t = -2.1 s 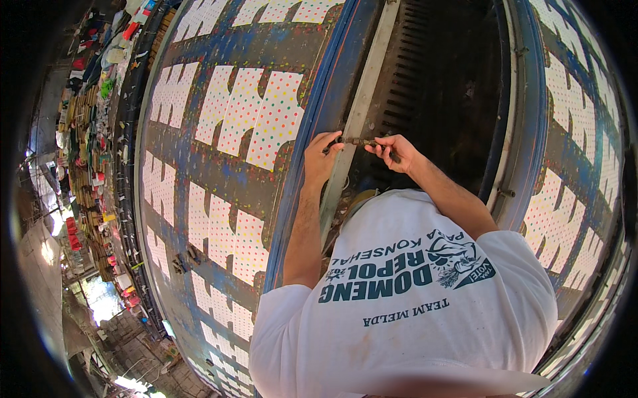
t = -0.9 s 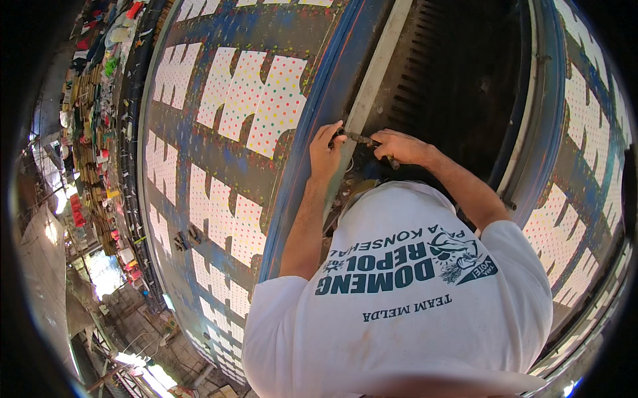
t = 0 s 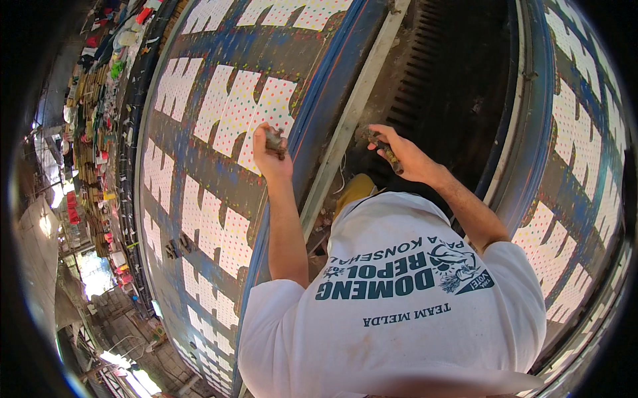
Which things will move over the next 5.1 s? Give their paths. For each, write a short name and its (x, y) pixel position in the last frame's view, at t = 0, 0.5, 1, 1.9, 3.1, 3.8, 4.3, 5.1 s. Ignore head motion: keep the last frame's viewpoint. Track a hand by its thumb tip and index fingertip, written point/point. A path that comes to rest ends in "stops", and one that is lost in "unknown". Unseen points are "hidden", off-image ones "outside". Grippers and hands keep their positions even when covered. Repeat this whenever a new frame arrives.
T-shaped socket wrench: (385, 150) (425, 102) (432, 40) (423, 35) (437, 33) (426, 26) (416, 29) outside
bunch of metal clamps: (274, 142) (321, 105) (349, 25) (378, 17) (342, 2) (236, 50) (231, 48) (224, 45)
left hand: (258, 131)/(262, 124) (297, 93)/(306, 90) (338, 14)/(340, 13) (394, 22)/(389, 13) outside (219, 44)/(223, 46) (225, 43)/(220, 45) (314, 5)/(314, 4)
right hand: (381, 157)/(372, 144) (425, 97)/(417, 97) (431, 33)/(425, 36) (421, 28)/(416, 34) (438, 41)/(429, 25) (420, 29)/(418, 23) (411, 33)/(407, 26) outside

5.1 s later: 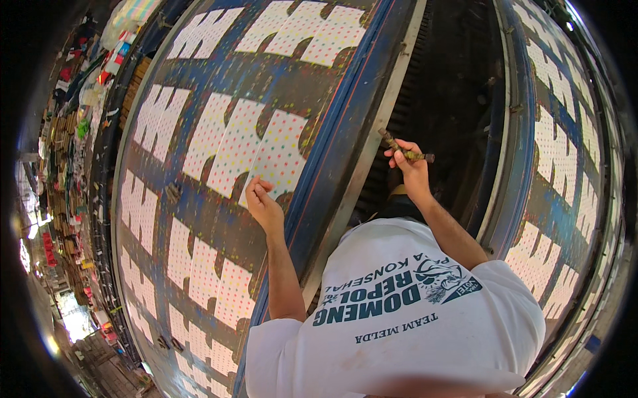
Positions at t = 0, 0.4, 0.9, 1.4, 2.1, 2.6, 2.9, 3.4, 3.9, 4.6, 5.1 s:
T-shaped socket wrench: (403, 151) (428, 88) (417, 75) (418, 68) (432, 71) (441, 51) (451, 39) (450, 25) (437, 8) stops
bunch of metal clamps: (404, 47) (404, 47) (404, 47) (401, 50) (401, 52) outside outside (404, 3) outside outside outside
left hand: (258, 183)/(258, 175) (348, 92)/(344, 83) (395, 56)/(392, 48) (390, 62)/(391, 51) (387, 64)/(392, 54) outside outside (394, 5)/(401, 9) outside outside outside
right hand: (395, 152)/(394, 140) (431, 83)/(424, 84) (417, 70)/(414, 74) (413, 63)/(412, 66) (428, 73)/(426, 64) (435, 50)/(434, 54) (447, 35)/(447, 39) (450, 21)/(452, 25) (439, 5)/(443, 10) (431, 7)/(433, 9) (437, 11)/(428, 1)

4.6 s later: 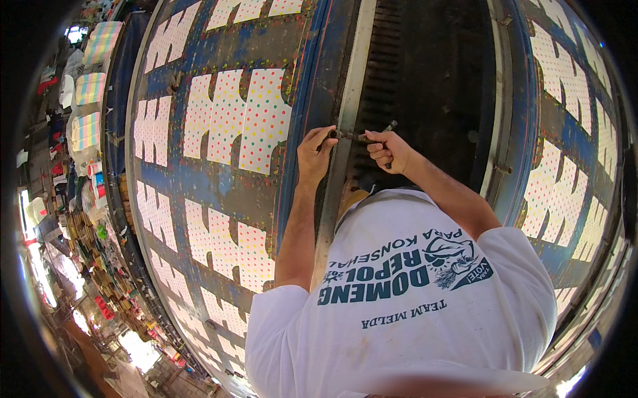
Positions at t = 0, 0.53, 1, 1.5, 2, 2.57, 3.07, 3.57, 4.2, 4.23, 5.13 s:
T-shaped socket wrench: (373, 138) (377, 139) (395, 121) (445, 60) (418, 9) outside outside outside outside outside outside
bunch of metal clamps: (321, 145) (324, 142) (295, 110) (338, 73) (338, 0) outside outside outside outside outside outside
left hand: (337, 138)/(333, 126) (336, 134)/(330, 126) (271, 96)/(281, 86) (316, 49)/(322, 39) outside outside outside outside outside outside outside
right hand: (369, 131)/(371, 137) (377, 140)/(358, 135) (386, 127)/(378, 115) (445, 53)/(441, 57) (416, 2)/(417, 8) outside outside (406, 8)/outside outside outside outside

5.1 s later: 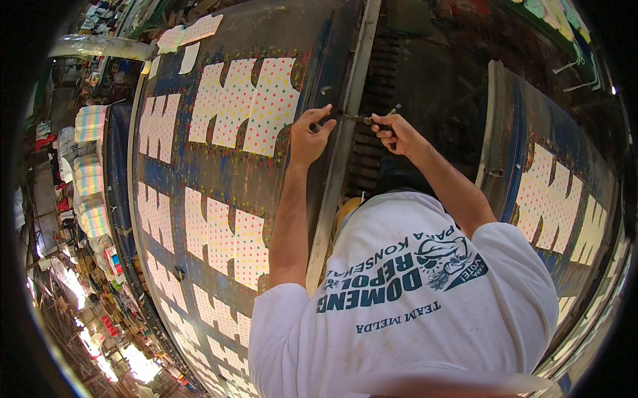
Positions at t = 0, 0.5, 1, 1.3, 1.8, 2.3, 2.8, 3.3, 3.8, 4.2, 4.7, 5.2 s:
T-shaped socket wrench: (379, 121) (379, 128) (376, 126) (375, 125) (382, 123) (392, 132) (396, 111) (409, 124) (430, 113) (498, 135) (503, 185) (458, 202)
bunch of metal clamps: (315, 126) (320, 127) (320, 127) (326, 122) (279, 120) (245, 173) (185, 172) (189, 169) hidden hidden hidden hidden
left hand: (333, 120)/(331, 106) (339, 122)/(339, 110) (341, 124)/(340, 110) (343, 123)/(341, 111) (252, 118)/(268, 106) (220, 175)/(227, 170) (175, 164)/(181, 167) (167, 169)/(175, 170) (265, 89)/(264, 86) (479, 89)/(486, 90) (505, 134)/(508, 139) (484, 176)/(491, 195)
right hand: (374, 114)/(377, 123) (373, 120)/(372, 126) (369, 131)/(357, 117) (386, 124)/(363, 126) (393, 125)/(369, 119) (383, 132)/(373, 126) (389, 113)/(384, 105) (403, 127)/(401, 117) (422, 110)/(417, 104) (492, 125)/(482, 125) (505, 178)/(498, 168) (462, 215)/(465, 207)

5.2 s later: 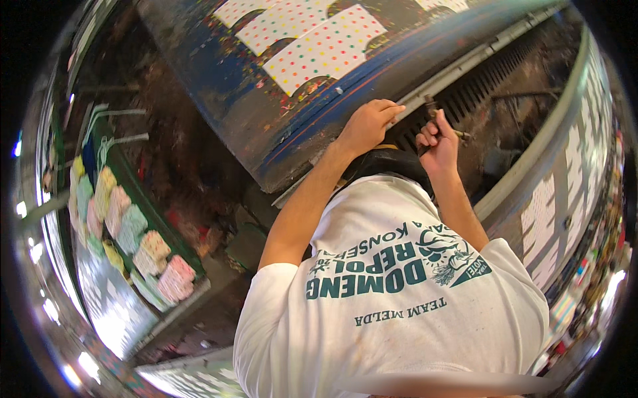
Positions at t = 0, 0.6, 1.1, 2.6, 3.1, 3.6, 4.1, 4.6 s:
T-shaped socket wrench: (439, 125) (411, 138) (406, 138) (426, 169) (458, 143) (488, 89) (490, 68) (487, 69)
bunch of metal clamps: hidden (389, 116) (387, 114) (370, 79) (344, 78) (407, 60) (465, 50) (472, 40)
left hand: (391, 118)/(401, 99) (389, 114)/(395, 104) (384, 115)/(395, 102) (385, 96)/(387, 89) (331, 56)/(345, 60) (409, 45)/(408, 47) (472, 42)/(467, 43) (481, 46)/(476, 39)
right hand: (443, 112)/(436, 115) (411, 129)/(406, 133) (408, 126)/(412, 141) (413, 161)/(413, 149) (466, 139)/(460, 139) (492, 83)/(484, 81) (492, 66)/(494, 72) (489, 66)/(487, 68)

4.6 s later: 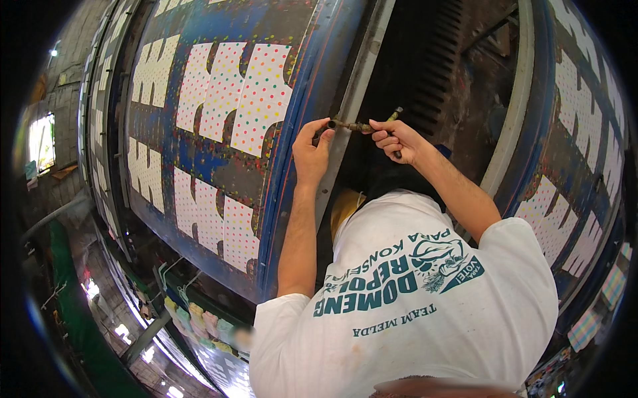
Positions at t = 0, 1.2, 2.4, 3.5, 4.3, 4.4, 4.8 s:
T-shaped socket wrench: (373, 128) (374, 133) (407, 79) outside outside outside outside
bunch of metal clamps: (319, 136) (326, 138) (311, 102) outside outside outside outside
left hand: (334, 130)/(328, 120) (335, 130)/(331, 117) (295, 91)/(303, 91) outside outside outside outside
right hand: (374, 119)/(371, 129) (365, 130)/(364, 124) (406, 67)/(404, 74) outside (420, 0)/outside outside outside/(450, 0)

